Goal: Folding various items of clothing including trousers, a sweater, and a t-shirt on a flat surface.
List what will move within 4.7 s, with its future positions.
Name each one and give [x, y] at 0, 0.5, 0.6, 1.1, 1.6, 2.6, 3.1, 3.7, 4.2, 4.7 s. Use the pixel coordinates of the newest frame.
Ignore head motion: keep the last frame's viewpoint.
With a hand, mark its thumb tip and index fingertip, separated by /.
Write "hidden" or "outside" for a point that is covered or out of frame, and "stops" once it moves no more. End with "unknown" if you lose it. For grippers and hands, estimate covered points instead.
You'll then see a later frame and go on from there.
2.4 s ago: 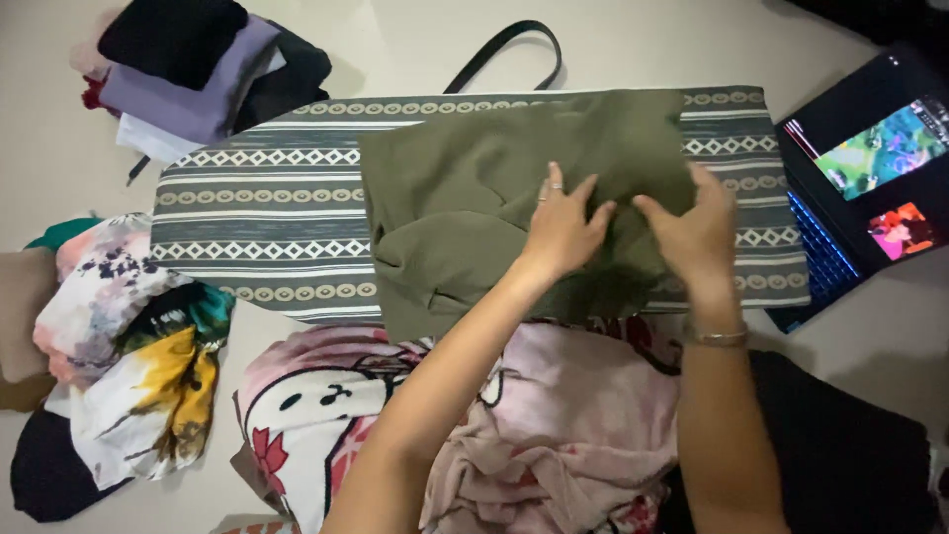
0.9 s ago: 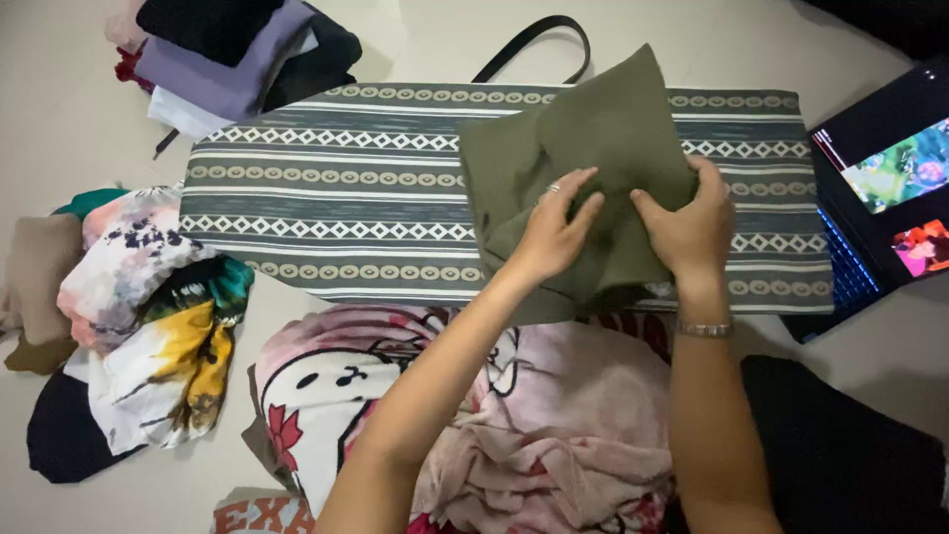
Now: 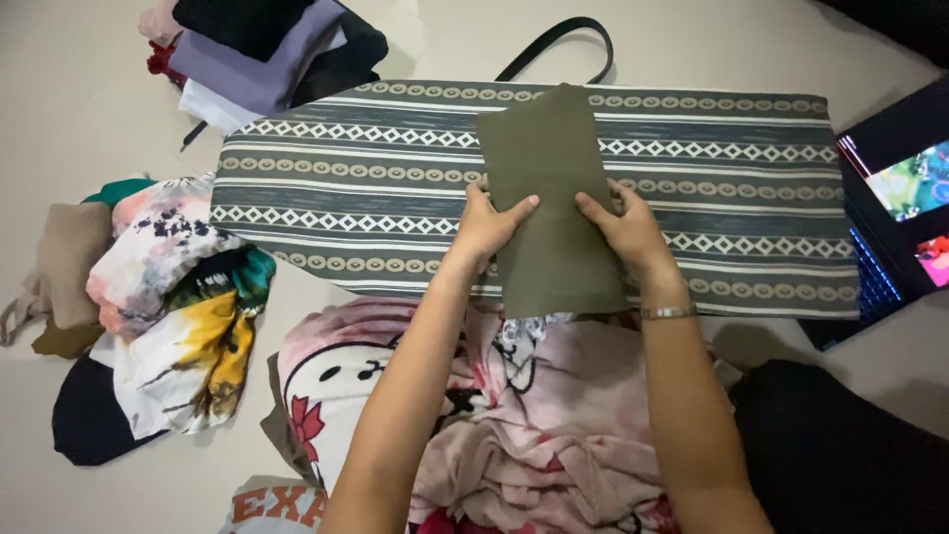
olive green trousers: [552, 203] [617, 247] [651, 269] [849, 481] outside outside outside [933, 506] stops
left hand: [535, 199]/[494, 184] [604, 233]/[604, 212] [635, 257]/[632, 221] [809, 443]/[814, 370] [881, 513]/[884, 438] [878, 504]/[915, 473] [872, 432]/[903, 405] [600, 258]/[597, 214] [413, 242]/[390, 206] [263, 259]/[236, 231]
right hand: [580, 198]/[592, 188] [650, 250]/[638, 227] [678, 275]/[665, 251] [870, 496]/[876, 446] outside [902, 502]/outside [890, 474]/outside [600, 271]/[613, 229] [424, 262]/[414, 213] [270, 269]/[243, 233]

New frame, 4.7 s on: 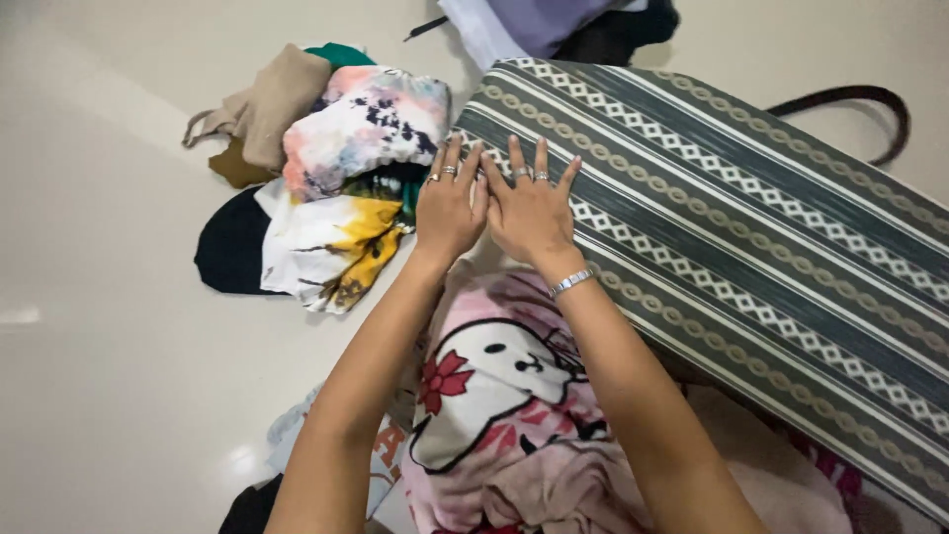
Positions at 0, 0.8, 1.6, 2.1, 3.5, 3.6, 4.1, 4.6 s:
pastel and black tie-dye sweater: [368, 126] [376, 131] [555, 223] [756, 297] [731, 315] [740, 306] [755, 315] [772, 317]
left hand: [482, 184]/[476, 145] [383, 154]/[383, 138] [575, 201]/[562, 157] [715, 336]/[739, 237] [589, 175]/[585, 139] [587, 173]/[576, 133] [596, 180]/[573, 133] [601, 164]/[610, 99]
right hand: [489, 198]/[484, 151] [434, 182]/[431, 147] [553, 267]/[569, 218] [811, 312]/[780, 305] outside outside outside outside

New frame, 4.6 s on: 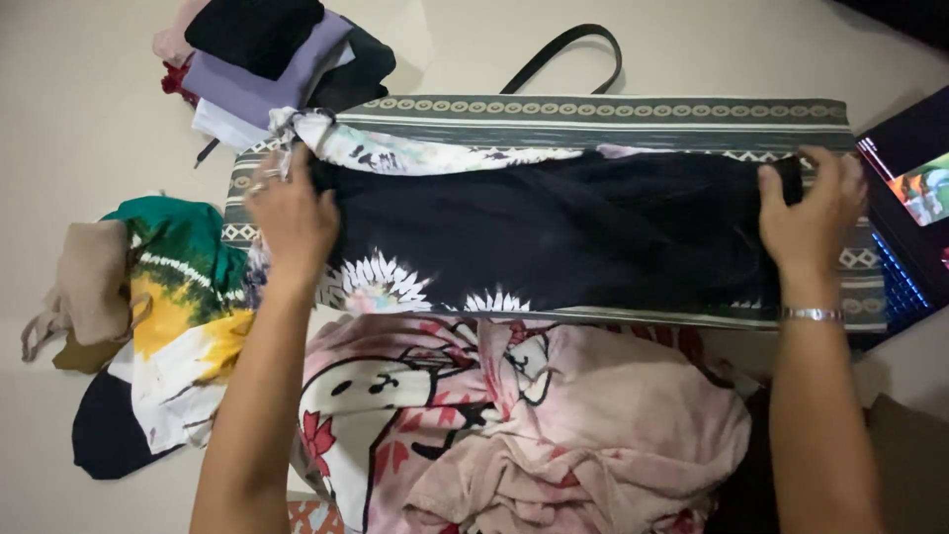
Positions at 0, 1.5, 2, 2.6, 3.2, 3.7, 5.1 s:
pastel and black tie-dye sweater: [534, 230] [533, 219] [530, 217] [506, 214] [472, 204] [473, 205] [502, 208]
left hand: [339, 196]/[300, 150] [635, 213]/[625, 168] [575, 225]/[567, 183] [320, 264]/[281, 249] [249, 298]/[252, 297] [290, 223]/[287, 206] [467, 234]/[449, 177]
right hand: [770, 182]/[801, 162] [788, 177]/[792, 192] [616, 226]/[636, 175] [406, 289]/[395, 244] [386, 311]/[355, 265] [391, 312]/[361, 265] [477, 295]/[477, 275]

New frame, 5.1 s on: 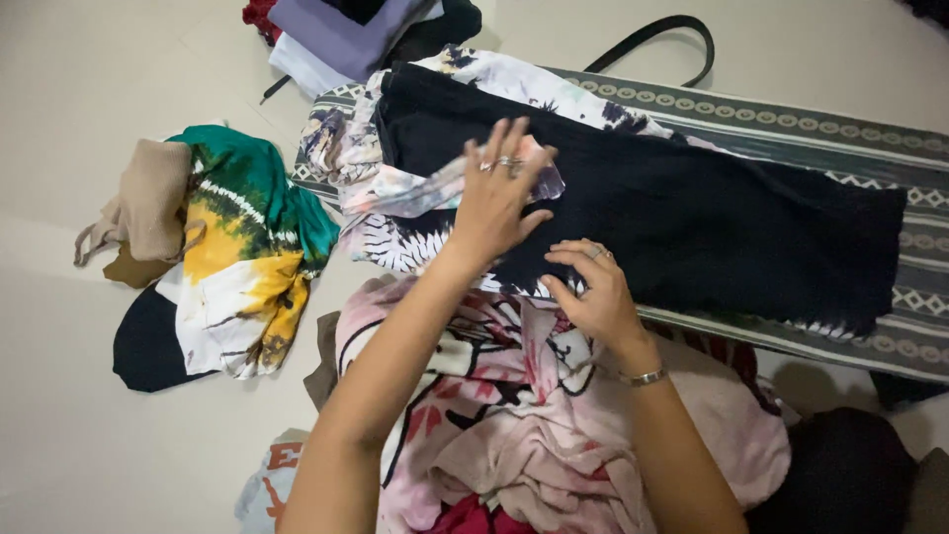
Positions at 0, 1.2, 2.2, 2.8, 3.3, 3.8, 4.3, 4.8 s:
pastel and black tie-dye sweater: [593, 193] [585, 196] [527, 179] [520, 183] [600, 183] [685, 192] [618, 184] [619, 184]
left hand: [547, 214]/[544, 150] [648, 215]/[643, 160] [638, 181]/[628, 159] [652, 216]/[653, 174] [759, 242]/[760, 185] [799, 210]/[796, 189] [669, 174]/[648, 161] [671, 190]/[690, 145]
right hand: [547, 279]/[551, 259] [816, 224]/[866, 210] [605, 252]/[621, 209] [667, 209]/[716, 189] [768, 215]/[805, 200] [846, 207]/[925, 172] [669, 227]/[669, 201] [672, 215]/[698, 163]

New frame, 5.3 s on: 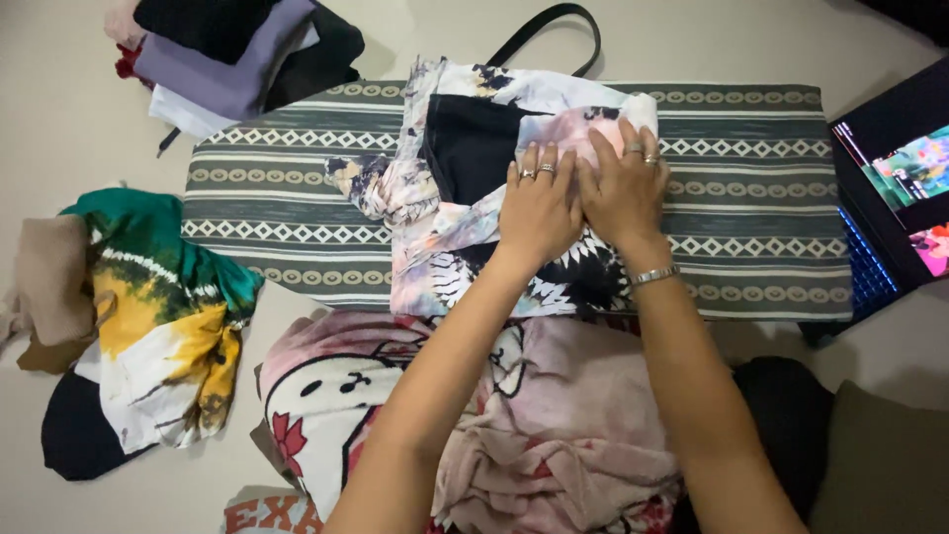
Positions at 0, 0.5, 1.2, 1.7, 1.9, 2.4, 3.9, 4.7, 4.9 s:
pastel and black tie-dye sweater: [522, 188] [528, 188] [573, 184] [525, 202] [522, 200] [529, 192] [835, 462] stops
left hand: [577, 194]/[568, 148] [592, 203]/[576, 148] [554, 148]/[578, 153] [479, 170]/[442, 153] [477, 185]/[443, 149] [516, 193]/[453, 153] [889, 491]/[888, 457] [870, 497]/[918, 457] [860, 492]/[909, 453]
right hand: [582, 167]/[596, 135] [620, 207]/[642, 197] [624, 180]/[667, 127] [507, 183]/[514, 160] [504, 187]/[515, 141] [571, 163]/[582, 131] outside [910, 473]/outside [904, 469]/outside

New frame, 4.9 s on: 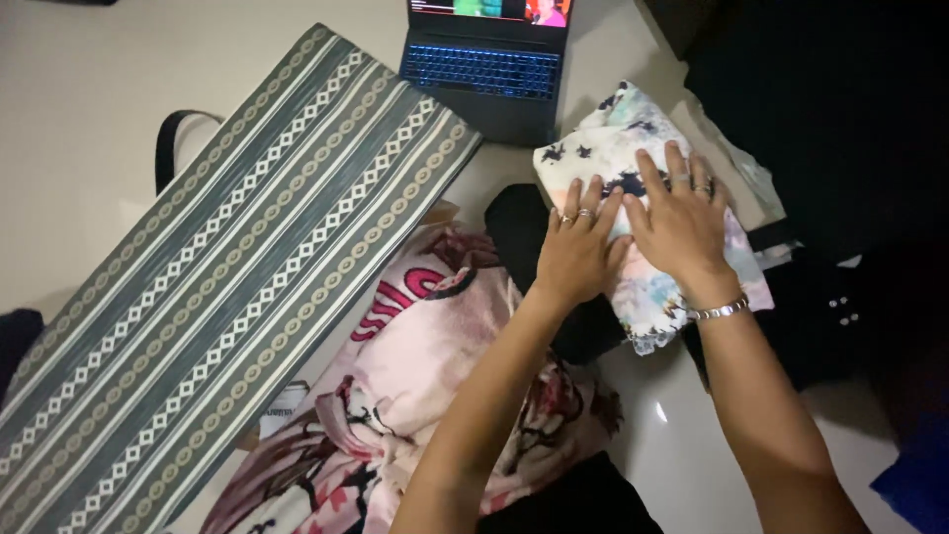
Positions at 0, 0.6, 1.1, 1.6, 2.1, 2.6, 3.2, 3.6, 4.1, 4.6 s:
pastel and black tie-dye sweater: [649, 215] [668, 177] stops
gray t-shirt with orange print: outside outside outside outside outside outside [109, 360] [192, 315] [202, 326] [195, 339]
left hand: [627, 240]/[617, 189] [383, 275]/[357, 244] outside outside outside outside [151, 347]/[205, 312] [183, 331]/[158, 329] [168, 385]/[160, 389] [260, 313]/[212, 295]
right hand: [628, 200]/[643, 152] [435, 270]/[419, 207] outside outside outside outside [182, 344]/[173, 306] [297, 247]/[287, 260] [282, 247]/[275, 223] [261, 252]/[256, 238]

